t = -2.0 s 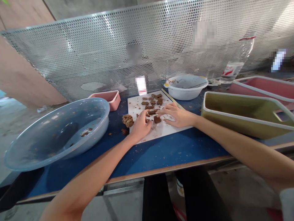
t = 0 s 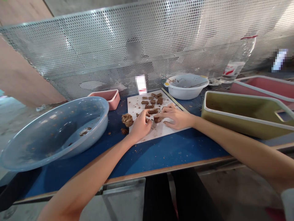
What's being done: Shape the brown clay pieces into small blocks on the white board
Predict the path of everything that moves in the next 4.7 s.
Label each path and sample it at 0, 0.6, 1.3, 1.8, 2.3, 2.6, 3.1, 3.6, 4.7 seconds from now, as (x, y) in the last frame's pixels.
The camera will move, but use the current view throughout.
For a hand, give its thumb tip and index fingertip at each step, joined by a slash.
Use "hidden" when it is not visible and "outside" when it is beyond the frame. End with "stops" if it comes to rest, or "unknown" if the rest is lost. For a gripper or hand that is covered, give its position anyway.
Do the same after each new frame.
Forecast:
left hand: (149, 120)/(151, 110) (149, 120)/(152, 112) (149, 120)/(153, 115) (149, 120)/(153, 116) stops
right hand: (164, 122)/(154, 116) (164, 121)/(157, 119) (164, 124)/(157, 121) (163, 123)/(156, 121) (163, 121)/(158, 121) (161, 123)/(156, 122) (160, 121)/(157, 119) (160, 122)/(156, 120) (162, 119)/(161, 118)

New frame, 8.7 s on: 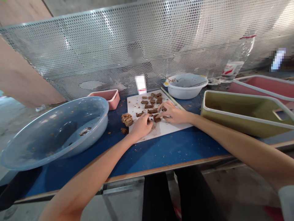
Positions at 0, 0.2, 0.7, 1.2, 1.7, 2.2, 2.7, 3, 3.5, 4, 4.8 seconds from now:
left hand: (150, 122)/(153, 119) (150, 121)/(153, 118) (151, 121)/(153, 118) (151, 121)/(153, 118) (151, 122)/(153, 119) (151, 122)/(153, 118) (151, 122)/(153, 118) (151, 122)/(153, 118) (151, 122)/(155, 114) (151, 122)/(154, 114) (159, 119)/(157, 112)
right hand: (164, 118)/(157, 120) (164, 118)/(157, 120) (163, 120)/(156, 120) (162, 120)/(156, 120) (161, 121)/(155, 120) (161, 119)/(158, 118) (162, 118)/(160, 118) (162, 117)/(159, 117) (164, 116)/(156, 116) (165, 115)/(156, 115) (165, 116)/(152, 114)

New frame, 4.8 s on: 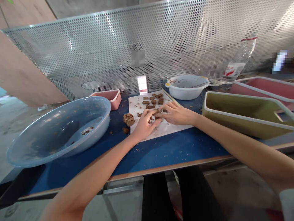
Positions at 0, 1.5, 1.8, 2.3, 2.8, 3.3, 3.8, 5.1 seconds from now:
left hand: (160, 119)/(159, 113) (158, 123)/(152, 131) (160, 123)/(150, 132) (158, 119)/(150, 129) (158, 120)/(150, 128) (158, 120)/(155, 126) (160, 120)/(153, 127) (157, 117)/(159, 115)
right hand: (166, 116)/(153, 114) (164, 122)/(152, 124) (163, 125)/(154, 126) (163, 121)/(150, 124) (164, 119)/(151, 122) (164, 119)/(152, 120) (164, 122)/(157, 122) (162, 120)/(151, 117)

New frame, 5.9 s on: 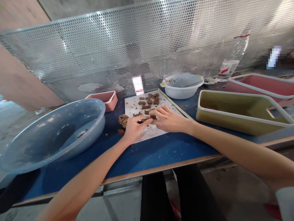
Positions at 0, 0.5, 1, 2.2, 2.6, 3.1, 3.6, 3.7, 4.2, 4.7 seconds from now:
left hand: (153, 119)/(152, 121) (149, 116)/(149, 111) (151, 117)/(148, 110) (145, 115)/(143, 108) (141, 116)/(143, 110) (141, 115)/(143, 110) (140, 114)/(141, 108) (141, 116)/(143, 108) (149, 122)/(150, 120) (144, 119)/(147, 118)
right hand: (158, 121)/(151, 121) (158, 119)/(144, 116) (155, 125)/(148, 121) (158, 122)/(156, 124) (158, 121)/(156, 122) (158, 121)/(155, 122) (158, 122)/(155, 123) (158, 122)/(157, 123) (158, 120)/(157, 121) (160, 118)/(158, 119)

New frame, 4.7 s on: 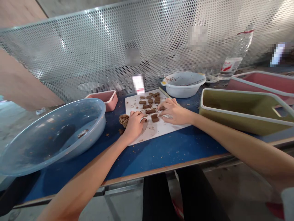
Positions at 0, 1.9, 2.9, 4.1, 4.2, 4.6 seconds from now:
left hand: (145, 119)/(148, 117) (152, 127)/(153, 127) (145, 122)/(149, 117) stops

